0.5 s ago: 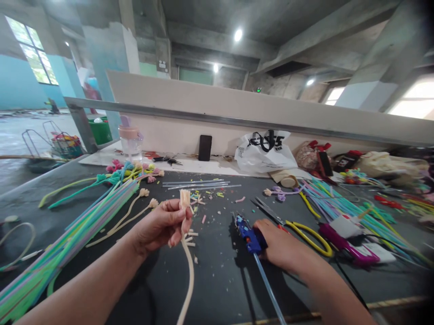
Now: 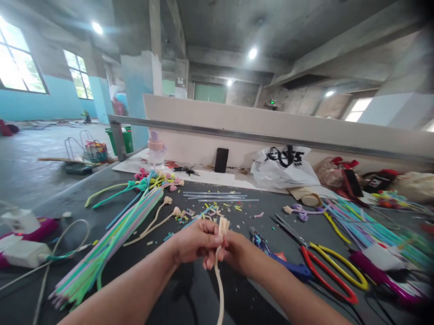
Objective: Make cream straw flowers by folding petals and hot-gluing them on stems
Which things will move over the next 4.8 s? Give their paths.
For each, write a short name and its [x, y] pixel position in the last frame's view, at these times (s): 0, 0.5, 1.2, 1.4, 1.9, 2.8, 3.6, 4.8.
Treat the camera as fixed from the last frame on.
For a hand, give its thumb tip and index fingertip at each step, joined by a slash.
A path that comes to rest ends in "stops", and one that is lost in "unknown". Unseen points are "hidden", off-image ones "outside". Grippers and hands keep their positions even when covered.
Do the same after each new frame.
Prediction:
cream pipe-cleaner flower with stem: [217, 269] [217, 272] [222, 285] [221, 287] [218, 292] [220, 295] [223, 293] [226, 287]
short cream petal piece: hidden hidden [248, 245] [248, 247] [244, 258] hidden hidden hidden
left hand: [222, 239]/[224, 245] [225, 239]/[225, 246] [237, 259]/[233, 265] [236, 261]/[235, 270] [239, 273]/[235, 279] [242, 272]/[233, 280] [239, 261]/[235, 274] [239, 253]/[241, 272]

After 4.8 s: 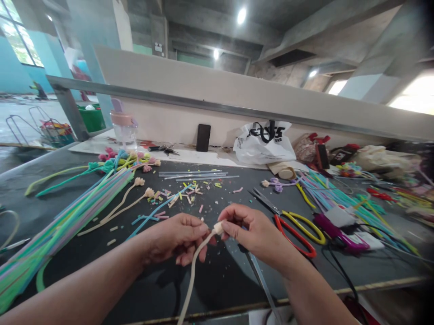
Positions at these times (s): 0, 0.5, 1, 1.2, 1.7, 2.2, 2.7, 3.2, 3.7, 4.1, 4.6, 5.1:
cream pipe-cleaner flower with stem: [194, 262] [194, 265] [190, 260] [191, 257] [192, 255] [192, 254] [192, 254] [191, 253] [191, 252] [192, 245] stops
blue hot glue gun: [244, 247] [244, 247] [244, 230] [243, 231] [262, 215] [255, 231] [251, 235] [250, 235] [252, 231] [244, 229] [228, 238] [228, 238]
left hand: [210, 227]/[213, 245] [211, 237]/[212, 249] [209, 226]/[206, 234] [208, 223]/[205, 231] [207, 221]/[205, 229] [206, 219]/[205, 226] [207, 218]/[205, 226] [207, 219]/[205, 226] [206, 218]/[204, 225] [201, 210]/[201, 217] [194, 203]/[196, 209] [198, 208]/[198, 215]
right hand: [221, 226]/[220, 227] [220, 229]/[212, 221] [251, 225]/[240, 209] [270, 246]/[250, 219] [257, 228]/[252, 220] [245, 238]/[256, 245] [247, 241]/[254, 248] [246, 243]/[254, 249] [247, 240]/[254, 248] [249, 235]/[248, 234] [254, 235]/[234, 222] [205, 226]/[202, 232]

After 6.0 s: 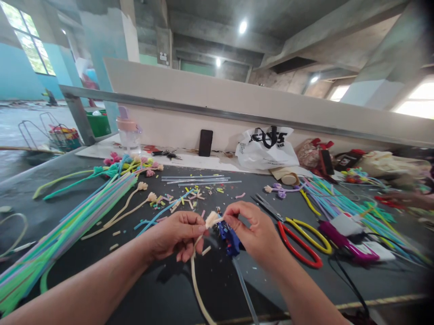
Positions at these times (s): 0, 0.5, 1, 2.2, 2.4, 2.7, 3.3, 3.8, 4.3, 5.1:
cream pipe-cleaner flower with stem: [193, 262] [193, 267] [194, 268] [194, 269] [194, 270] [194, 268] [198, 269] [196, 269] [193, 264] [195, 258]
blue hot glue gun: [231, 241] [231, 241] [231, 241] [231, 241] [231, 241] [231, 241] [231, 241] [231, 241] [231, 241] [249, 222]
left hand: [206, 228]/[204, 236] [208, 234]/[205, 242] [211, 238]/[206, 247] [212, 238]/[203, 250] [211, 239]/[203, 249] [212, 237]/[206, 247] [210, 246]/[216, 262] [210, 247]/[211, 256] [206, 234]/[202, 241] [205, 227]/[202, 233]
right hand: [225, 216]/[225, 222] [221, 222]/[223, 229] [221, 225]/[220, 229] [221, 225]/[217, 226] [218, 230]/[215, 227] [217, 225]/[215, 221] [219, 233]/[218, 226] [221, 241]/[214, 227] [233, 223]/[225, 208] [248, 235]/[244, 226]

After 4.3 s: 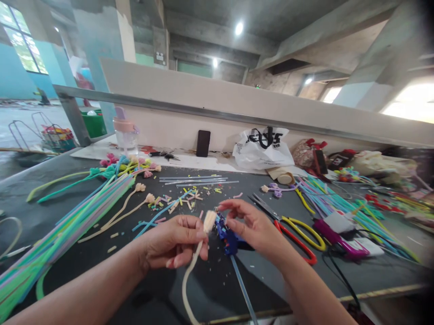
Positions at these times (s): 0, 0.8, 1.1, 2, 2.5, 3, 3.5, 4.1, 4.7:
cream pipe-cleaner flower with stem: [193, 264] [194, 258] [195, 259] [190, 262] [189, 262] [187, 264] [190, 263] [189, 257] [188, 276]
blue hot glue gun: [229, 238] [246, 222] [260, 230] [248, 243] [248, 243] [248, 239] [255, 234] [243, 234] [241, 227]
short cream petal piece: [206, 251] [206, 251] [206, 251] [206, 251] [206, 251] [206, 251] [206, 251] [206, 251] [223, 228]
left hand: [205, 235]/[201, 241] [204, 227]/[201, 233] [209, 227]/[204, 231] [213, 228]/[201, 229] [210, 229]/[200, 230] [211, 228]/[200, 231] [208, 223]/[199, 228] [205, 222]/[197, 227] [210, 254]/[204, 251]
right hand: [231, 223]/[223, 208] [246, 235]/[242, 225] [244, 237]/[246, 233] [239, 248]/[251, 255] [244, 249]/[254, 256] [243, 246]/[252, 254] [241, 235]/[248, 242] [252, 234]/[239, 223] [228, 228]/[226, 233]

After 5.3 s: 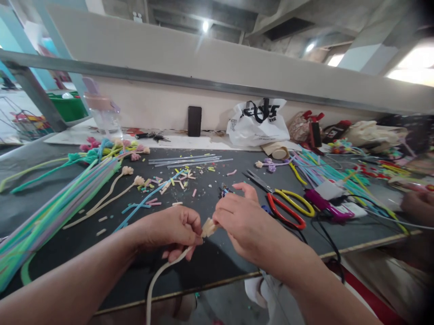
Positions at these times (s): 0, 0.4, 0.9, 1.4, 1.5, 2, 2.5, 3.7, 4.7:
cream pipe-cleaner flower with stem: [173, 262] [173, 262] [173, 263] [173, 264] [173, 264] [180, 249] [188, 244] stops
left hand: [203, 242]/[199, 240] [204, 244]/[199, 244] [202, 247]/[201, 244] [202, 247]/[199, 245] [203, 247]/[199, 244] [205, 223]/[200, 222] [210, 218]/[203, 220] [210, 222]/[203, 221] [209, 222]/[202, 221]
right hand: [232, 223]/[221, 231] [227, 230]/[217, 237] [225, 231]/[218, 239] [225, 229]/[217, 236] [224, 230]/[217, 237] [223, 199]/[217, 192] [208, 211]/[207, 193] [206, 208]/[204, 198] [209, 204]/[206, 198]

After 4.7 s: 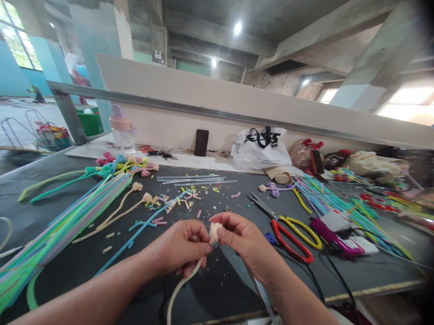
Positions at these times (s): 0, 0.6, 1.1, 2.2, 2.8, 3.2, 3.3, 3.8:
cream pipe-cleaner flower with stem: [193, 273] [198, 276] [195, 275] [195, 277] [202, 282] [202, 274] [201, 274] [199, 268]
left hand: [215, 248]/[207, 246] [216, 238]/[207, 248] [213, 240]/[207, 247] [216, 245]/[211, 251] [217, 250]/[218, 255] [217, 244]/[218, 259] [216, 246]/[217, 259] [213, 238]/[206, 247]
right hand: [216, 229]/[212, 222] [210, 233]/[209, 229] [222, 219]/[208, 225] [220, 224]/[212, 224] [218, 234]/[215, 232] [222, 231]/[221, 228] [222, 233]/[220, 229] [233, 214]/[224, 216]

